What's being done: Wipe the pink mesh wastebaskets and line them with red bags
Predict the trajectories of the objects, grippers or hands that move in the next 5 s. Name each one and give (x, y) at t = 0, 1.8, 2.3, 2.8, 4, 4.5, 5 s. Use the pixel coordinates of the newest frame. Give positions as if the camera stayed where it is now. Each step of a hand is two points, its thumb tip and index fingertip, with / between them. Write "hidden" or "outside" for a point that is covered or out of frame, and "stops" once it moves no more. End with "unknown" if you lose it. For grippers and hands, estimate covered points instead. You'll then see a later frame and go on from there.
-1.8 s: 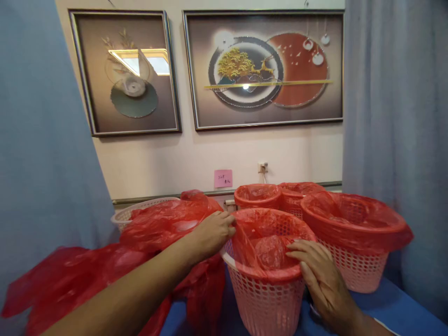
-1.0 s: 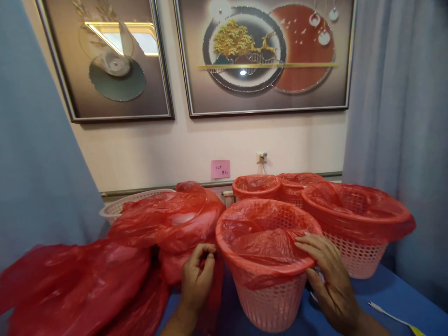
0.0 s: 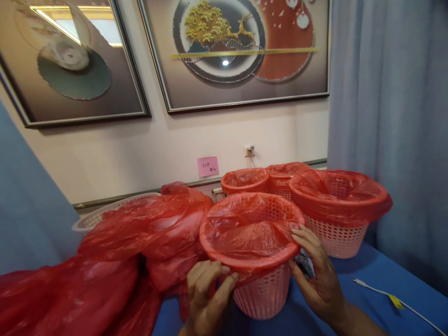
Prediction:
pink mesh wastebasket: (256, 261) (251, 251) (246, 222) hidden (245, 177) (247, 186) (247, 186)
red plastic liner bag: (251, 231) (247, 234) (228, 203) hidden (244, 166) (246, 176) (246, 176)
left hand: (221, 278)/(235, 280) (224, 262)/(231, 259) (218, 224)/(205, 223) unknown

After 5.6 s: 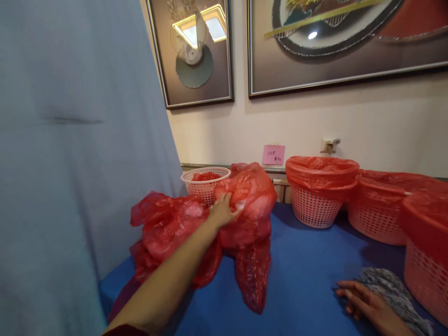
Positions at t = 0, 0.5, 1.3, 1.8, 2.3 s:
pink mesh wastebasket: (204, 187) (204, 187) (202, 162) (239, 114) (358, 270)
small crumpled red bag: (205, 177) (205, 177) (202, 156) (237, 114) (350, 260)
left hand: (241, 208)/(230, 192) (222, 195)/(219, 189) (205, 170)/(201, 165) (210, 144)/(203, 138) (343, 332)/outside
right hand: (343, 289)/(335, 287) (343, 290)/(335, 288) (340, 289)/(332, 287) (340, 284)/(334, 282) outside

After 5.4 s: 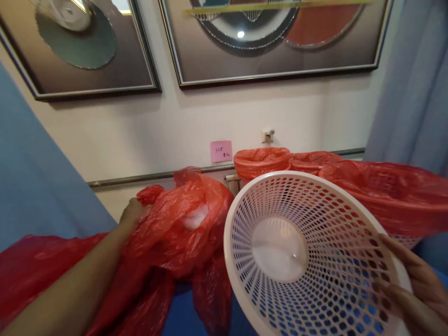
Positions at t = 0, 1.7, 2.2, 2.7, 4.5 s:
pink mesh wastebasket: (308, 257) (293, 272) (267, 273) (308, 282) hidden
gray knitted cleaning cloth: (332, 258) (332, 258) (322, 237) hidden (270, 265)
left hand: (156, 193)/(151, 198) (283, 281)/(268, 259) (252, 330)/(240, 303) outside/(281, 335) unknown
right hand: (377, 275)/(384, 246) outside (326, 248)/(320, 234) unknown

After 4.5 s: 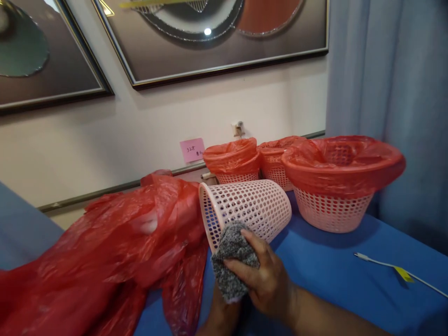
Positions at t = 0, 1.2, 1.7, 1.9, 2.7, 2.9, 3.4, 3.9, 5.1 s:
pink mesh wastebasket: hidden (247, 213) (236, 224) (239, 218) (236, 228) (232, 222) (231, 233) (233, 228) (222, 224)
gray knitted cleaning cloth: (234, 259) (254, 246) (275, 209) (243, 263) (283, 204) (253, 234) (272, 222) (262, 228) (257, 245)
right hand: (251, 265)/(232, 254) (260, 276)/(240, 254) (272, 230)/(268, 209) (252, 283)/(237, 261) (281, 218)/(276, 199) (263, 260)/(249, 235) (271, 226)/(269, 208) (266, 238)/(258, 220) (263, 261)/(247, 240)

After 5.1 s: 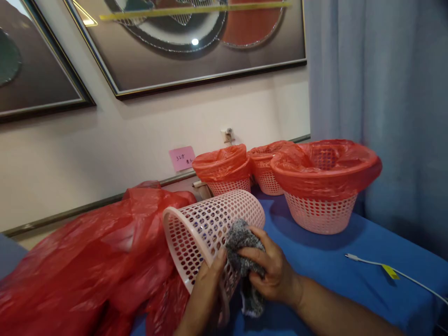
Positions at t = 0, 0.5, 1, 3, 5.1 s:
pink mesh wastebasket: (212, 237) (216, 236) (219, 235) (219, 235) (222, 233)
gray knitted cleaning cloth: (245, 259) (271, 226) (246, 227) (267, 221) (251, 240)
right hand: (256, 273)/(238, 252) (271, 219)/(268, 207) (249, 236)/(241, 216) (267, 222)/(261, 205) (255, 249)/(249, 228)

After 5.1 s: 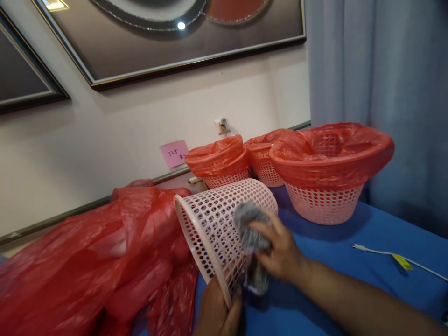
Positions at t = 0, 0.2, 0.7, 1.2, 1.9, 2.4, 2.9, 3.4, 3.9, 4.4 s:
pink mesh wastebasket: (221, 231) (221, 232) (220, 234) (219, 237) (218, 233) (215, 233) (212, 233) (215, 229) (219, 227) (220, 225)
gray knitted cleaning cloth: (252, 238) (269, 215) (240, 270) (275, 214) (266, 219) (242, 266) (244, 268) (253, 234) (263, 220) (241, 258)
right hand: (257, 247)/(249, 226) (267, 219)/(261, 200) (248, 294)/(233, 268) (271, 210)/(269, 195) (266, 221)/(260, 203) (253, 275)/(237, 255) (253, 280)/(239, 253) (256, 248)/(246, 223) (263, 223)/(257, 202) (250, 272)/(236, 251)

